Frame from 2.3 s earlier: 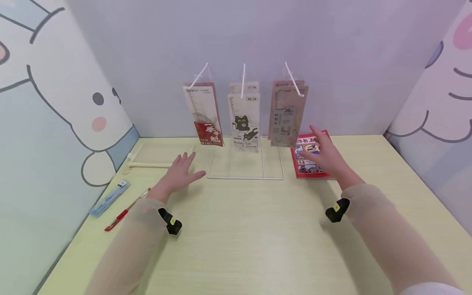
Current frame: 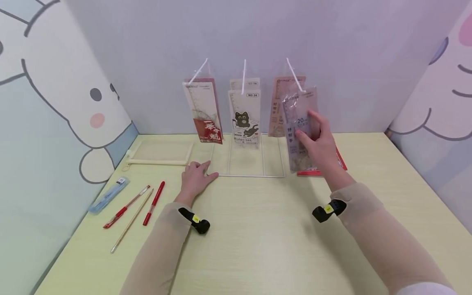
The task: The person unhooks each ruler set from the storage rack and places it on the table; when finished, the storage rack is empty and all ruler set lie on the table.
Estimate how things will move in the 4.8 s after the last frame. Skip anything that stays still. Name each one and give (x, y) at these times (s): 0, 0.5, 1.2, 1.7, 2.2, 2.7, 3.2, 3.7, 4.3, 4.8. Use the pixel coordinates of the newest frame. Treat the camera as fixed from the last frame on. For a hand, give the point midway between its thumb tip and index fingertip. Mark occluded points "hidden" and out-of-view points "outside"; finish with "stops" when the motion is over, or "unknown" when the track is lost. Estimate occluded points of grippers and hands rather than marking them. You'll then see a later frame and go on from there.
grey-purple ruler set: (302, 129) (308, 137) (341, 146) (383, 178) (403, 197) (414, 204) (421, 206) (424, 210) stops
right hand: (305, 120) (312, 128) (348, 133) (388, 160) (404, 181) (418, 193) (427, 196) (400, 176) (320, 142) (293, 120)

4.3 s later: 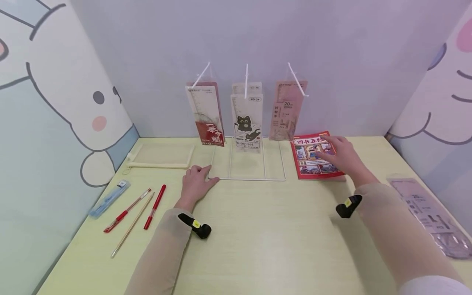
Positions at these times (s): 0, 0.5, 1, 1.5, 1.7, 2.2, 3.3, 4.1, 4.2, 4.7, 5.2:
pink ruler set: (287, 111) (287, 111) (286, 112) (298, 118) (300, 120) (308, 131) (329, 138) (357, 172) (360, 176) (379, 197) (387, 211)
right hand: (322, 145) (295, 123) (289, 112) (302, 109) (304, 110) (311, 119) (331, 130) (360, 155) (364, 157) (380, 174) (382, 188)

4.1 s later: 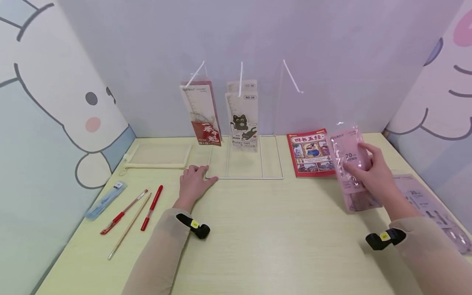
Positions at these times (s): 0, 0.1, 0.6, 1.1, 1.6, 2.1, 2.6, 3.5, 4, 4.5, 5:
pink ruler set: (354, 170) (357, 174) (377, 195) (386, 210) (387, 219) (384, 220) (380, 218) stops
black cat ruler set: (242, 122) (242, 122) (242, 122) (242, 122) (242, 122) (242, 122) (242, 122) (242, 122) (244, 124) (257, 123) (260, 127)
right hand: (358, 152) (361, 154) (378, 170) (380, 185) (379, 193) (381, 196) (372, 180) (270, 137) (248, 130) (259, 122) (265, 119)

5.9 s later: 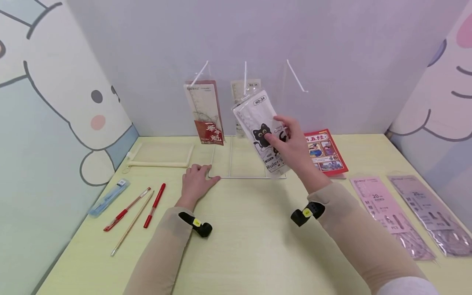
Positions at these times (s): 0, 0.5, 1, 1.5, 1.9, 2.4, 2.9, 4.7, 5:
black cat ruler set: (265, 135) (292, 145) (317, 164) (333, 197) (344, 215) (346, 222) (346, 222) (342, 250) (342, 250)
black cat ruler set: (241, 94) (241, 94) (241, 94) (241, 94) (241, 94) (241, 94) (241, 94) (246, 112) (249, 115)
right hand: (272, 125) (299, 133) (326, 149) (332, 178) (337, 201) (341, 210) (341, 210) (250, 112) (257, 110)

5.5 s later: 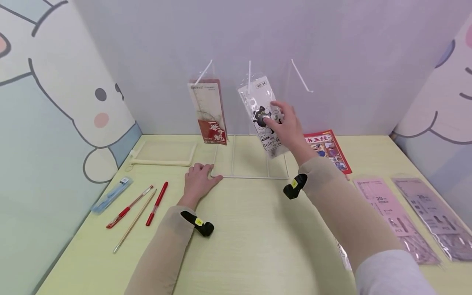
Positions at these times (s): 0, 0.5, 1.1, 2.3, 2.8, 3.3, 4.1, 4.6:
black cat ruler set: (264, 117) (266, 122) (268, 129) (279, 145) (287, 179) (300, 203) (308, 221) (307, 224)
right hand: (268, 108) (271, 114) (273, 122) (286, 139) (292, 168) (297, 187) (305, 207) (302, 201)

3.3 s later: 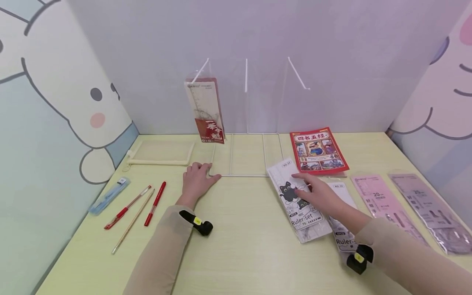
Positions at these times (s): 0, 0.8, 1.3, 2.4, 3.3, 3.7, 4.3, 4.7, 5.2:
black cat ruler set: (298, 200) (307, 218) (306, 221) (302, 238) stops
red and white ruler set: (206, 112) (206, 112) (206, 112) (206, 112) (213, 113) (221, 111) (223, 114) (223, 117) (223, 119)
right hand: (296, 185) (303, 204) (300, 199) (219, 133) (219, 122) (230, 113) (231, 110) (231, 112) (233, 115)

